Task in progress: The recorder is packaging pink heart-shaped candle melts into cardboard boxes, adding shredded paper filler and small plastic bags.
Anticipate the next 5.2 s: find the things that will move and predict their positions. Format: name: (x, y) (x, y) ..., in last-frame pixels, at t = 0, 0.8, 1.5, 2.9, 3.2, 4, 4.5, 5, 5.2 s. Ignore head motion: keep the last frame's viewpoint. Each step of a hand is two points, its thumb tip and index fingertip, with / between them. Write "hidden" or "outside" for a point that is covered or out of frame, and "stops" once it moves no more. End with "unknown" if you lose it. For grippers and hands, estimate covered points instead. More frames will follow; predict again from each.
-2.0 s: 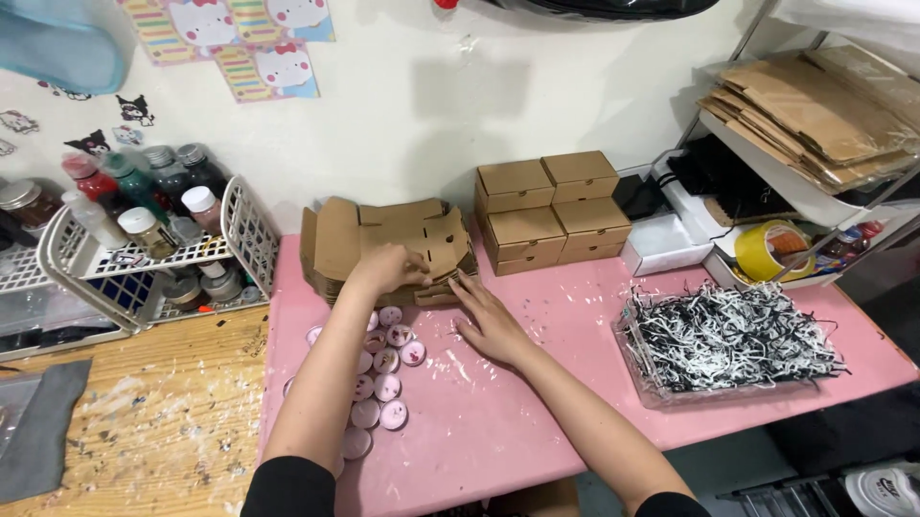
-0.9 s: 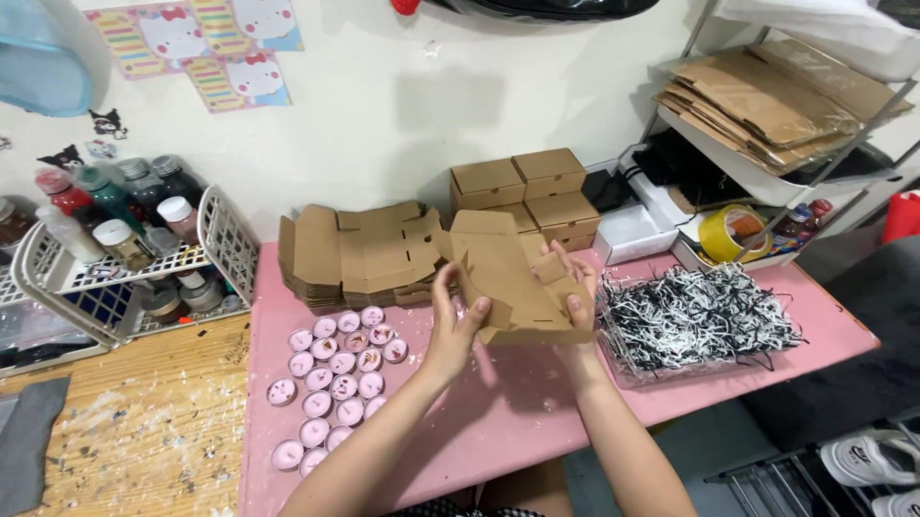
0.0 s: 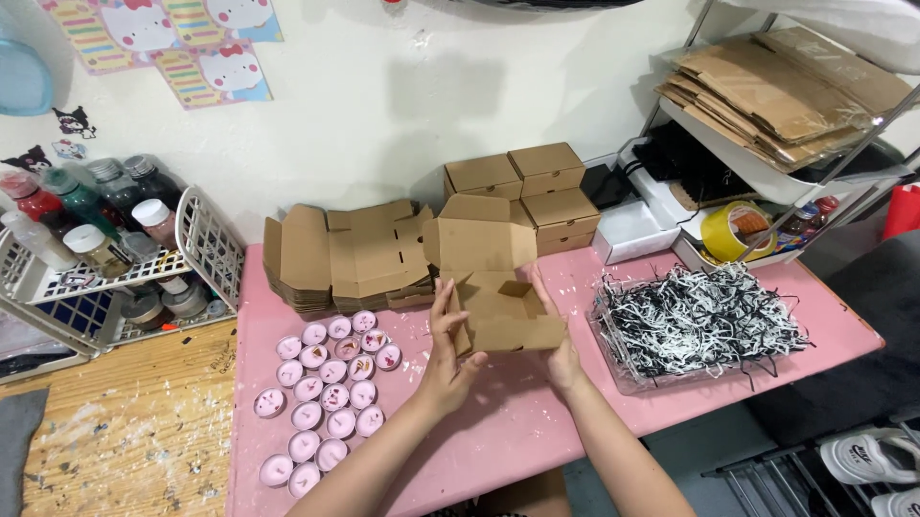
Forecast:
clump of black and white shredded paper: hidden hidden hidden (668, 296) (641, 288) (529, 248) (508, 299) (504, 329) (497, 334)
left hand: (486, 352)/(463, 309) (468, 336)/(459, 306) (475, 335)/(459, 303) (650, 293)/(659, 279) (617, 268)/(629, 259) (506, 242)/(517, 225) (492, 292)/(495, 284) (481, 337)/(488, 317) (472, 328)/(479, 327)
right hand: (568, 312)/(534, 273) (510, 330)/(509, 315) (546, 308)/(521, 312) (661, 317)/(681, 277) (664, 320)/(664, 310) (669, 292)/(688, 262) (535, 316)/(528, 307) (527, 335)/(527, 314) (511, 337)/(511, 327)

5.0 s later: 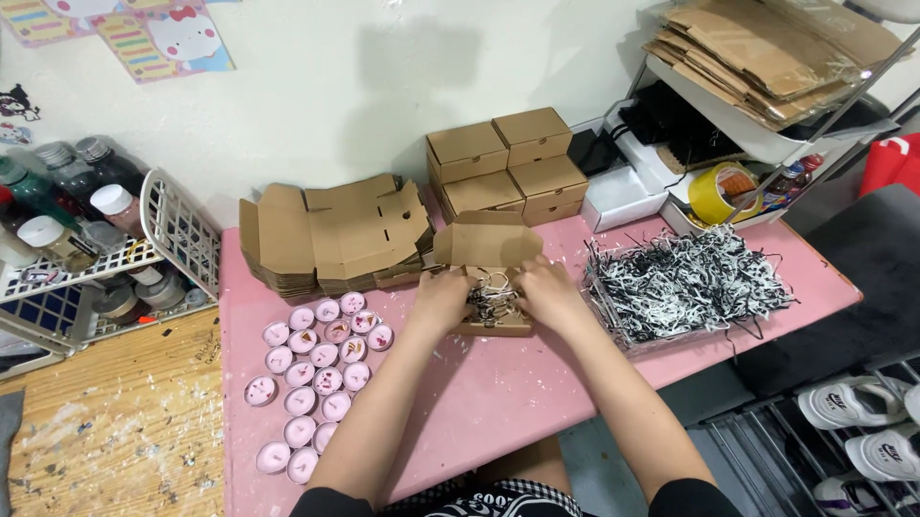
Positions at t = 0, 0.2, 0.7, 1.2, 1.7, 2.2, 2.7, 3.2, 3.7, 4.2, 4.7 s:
small clear plastic bag: hidden hidden hidden hidden hidden (545, 143) (475, 198) (463, 226) (479, 235) (476, 244) (449, 307)
clear tray of shredded paper: (684, 290) (684, 290) (684, 290) (684, 290) (684, 290) (684, 290) (684, 290) (700, 299) (682, 267) (675, 263) (675, 263)
left hand: (469, 312)/(474, 290) (459, 303)/(466, 301) (459, 294)/(464, 288) (471, 303)/(474, 296) (468, 296)/(461, 279) (486, 261)/(467, 240) (445, 220)/(451, 215) (442, 231)/(444, 235) (453, 241)/(455, 235) (447, 253)/(450, 250) (463, 274)/(460, 243)
right hand: (515, 307)/(514, 285) (499, 309)/(499, 299) (502, 319)/(499, 309) (584, 190)/(596, 170) (616, 192)/(616, 194) (552, 150)/(556, 141) (485, 210)/(471, 201) (568, 300)/(582, 272) (562, 240)/(559, 219) (505, 256)/(497, 247) (487, 279)/(484, 254)

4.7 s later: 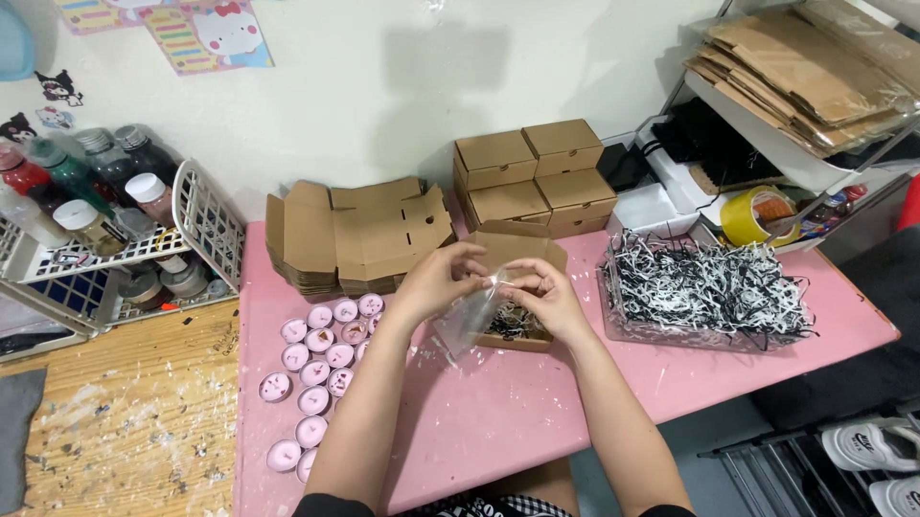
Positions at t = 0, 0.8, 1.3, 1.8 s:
small clear plastic bag: (467, 316) (469, 315) (495, 352) (496, 347)
left hand: (485, 284)/(483, 252) (490, 289)/(500, 259) (494, 305)/(494, 304) (507, 293)/(509, 302)
right hand: (508, 290)/(506, 265) (508, 297)/(501, 289) (526, 313)/(508, 307) (552, 314)/(525, 308)

